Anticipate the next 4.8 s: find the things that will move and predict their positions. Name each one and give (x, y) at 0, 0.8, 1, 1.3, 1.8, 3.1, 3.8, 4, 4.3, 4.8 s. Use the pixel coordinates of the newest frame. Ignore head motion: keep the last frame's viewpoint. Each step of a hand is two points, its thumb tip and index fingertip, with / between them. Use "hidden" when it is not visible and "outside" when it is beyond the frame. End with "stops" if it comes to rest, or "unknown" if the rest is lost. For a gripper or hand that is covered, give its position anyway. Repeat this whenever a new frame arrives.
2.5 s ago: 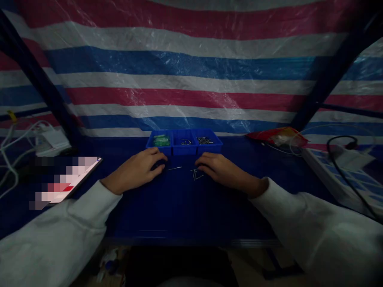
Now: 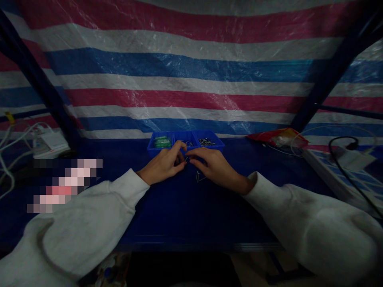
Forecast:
small silver screw: (187, 158) hidden hidden hidden hidden (185, 151) (186, 152) (187, 150) (190, 141) hidden
left hand: (186, 164)/(189, 153) (186, 159)/(192, 157) (186, 160)/(191, 157) (187, 160)/(192, 154) (188, 156)/(188, 156) (183, 153)/(186, 151) (182, 156)/(186, 155) (183, 159)/(187, 152) (177, 150)/(183, 142) (174, 147)/(177, 139)
right hand: (191, 160)/(185, 157) (189, 159)/(189, 162) (189, 159)/(189, 163) (189, 160)/(188, 161) (190, 157)/(187, 160) (189, 153)/(186, 155) (190, 152)/(186, 152) (190, 151)/(187, 150) (192, 141)/(191, 142) (193, 160)/(189, 159)

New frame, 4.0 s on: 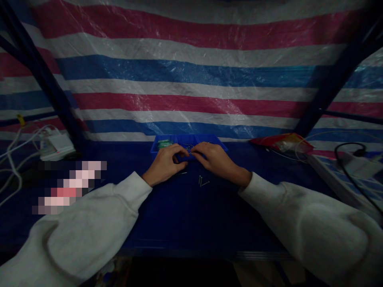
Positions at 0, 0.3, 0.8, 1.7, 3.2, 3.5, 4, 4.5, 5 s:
small silver screw: (190, 154) (193, 145) hidden hidden hidden hidden hidden hidden hidden
small silver screw: hidden hidden (167, 173) (169, 172) (187, 163) (187, 163) (187, 166) (187, 164) (189, 161)
left hand: (186, 163)/(189, 156) (180, 153)/(186, 145) (177, 151)/(181, 143) (165, 173)/(165, 175) (185, 160)/(186, 158) (186, 163)/(189, 160) (186, 167)/(185, 166) (189, 161)/(189, 162) (186, 160)/(188, 153)
right hand: (193, 154)/(190, 154) (195, 145)/(194, 145) (196, 164)/(192, 163) (191, 170)/(191, 171) (190, 167)/(189, 170) (191, 167)/(190, 170) (192, 168)/(191, 170) (190, 167)/(189, 165) (192, 167)/(191, 170)

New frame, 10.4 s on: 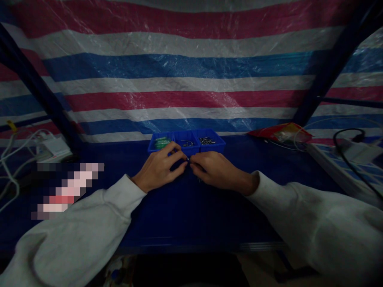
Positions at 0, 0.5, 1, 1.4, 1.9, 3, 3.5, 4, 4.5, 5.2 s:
small silver screw: (188, 159) (189, 158) (200, 140) (207, 140) hidden hidden hidden hidden hidden hidden
small silver screw: (181, 170) (181, 170) (181, 170) (181, 170) (182, 169) (185, 164) (186, 164) (188, 157) (190, 157) (186, 159)
left hand: (185, 163)/(187, 159) (184, 164)/(187, 159) (179, 158)/(181, 153) (177, 158)/(179, 157) (181, 170)/(183, 169) (183, 162)/(186, 159) (184, 159)/(187, 155) (185, 158)/(186, 160) (188, 162)/(188, 165) (186, 163)/(184, 164)
right hand: (193, 166)/(194, 170) (195, 166)/(195, 168) (206, 145)/(209, 149) (210, 140)/(214, 140) (191, 168)/(189, 168) (192, 168)/(190, 171) (191, 169)/(194, 173) (193, 161)/(190, 161) (191, 155)/(189, 155) (187, 155)/(190, 164)

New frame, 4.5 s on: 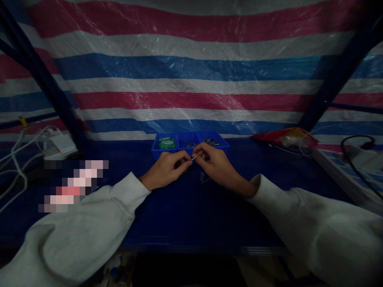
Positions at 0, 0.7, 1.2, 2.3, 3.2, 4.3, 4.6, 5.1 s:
left hand: (192, 163)/(191, 165) (190, 163)/(187, 165) (184, 162)/(184, 162) (186, 162)/(194, 159) (190, 157)/(190, 154) (187, 161)/(189, 160) stops
right hand: (195, 156)/(193, 155) (191, 156)/(194, 165) (192, 164)/(189, 164) (187, 166)/(192, 169) (191, 165)/(191, 165) (191, 161)/(192, 162) stops

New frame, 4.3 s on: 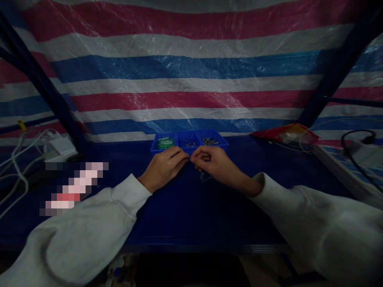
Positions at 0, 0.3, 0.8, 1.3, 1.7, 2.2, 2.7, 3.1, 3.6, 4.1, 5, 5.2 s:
small silver screw: (190, 159) (189, 159) (191, 160) (198, 149) (210, 139) hidden hidden hidden hidden hidden hidden hidden
small silver screw: hidden hidden (201, 175) (201, 175) (201, 175) (201, 175) (198, 175) (197, 171) (196, 168) (191, 163) stops
left hand: (186, 161)/(189, 160) (186, 159)/(189, 158) (190, 162)/(191, 160) (189, 159)/(193, 153) (187, 164)/(192, 158) (186, 165)/(193, 163) (187, 166)/(194, 159) (187, 167)/(194, 157) (187, 166)/(194, 157) (189, 167)/(189, 166) (187, 164)/(191, 161) (187, 164)/(189, 162)
right hand: (191, 160)/(192, 162) (191, 163)/(191, 161) (192, 161)/(192, 162) (204, 148)/(202, 149) (213, 138)/(214, 136) (201, 178)/(197, 175) (198, 174)/(200, 174) (200, 169)/(197, 171) (200, 165)/(198, 168) (193, 166)/(192, 166) (192, 164)/(190, 168) (190, 165)/(191, 169)

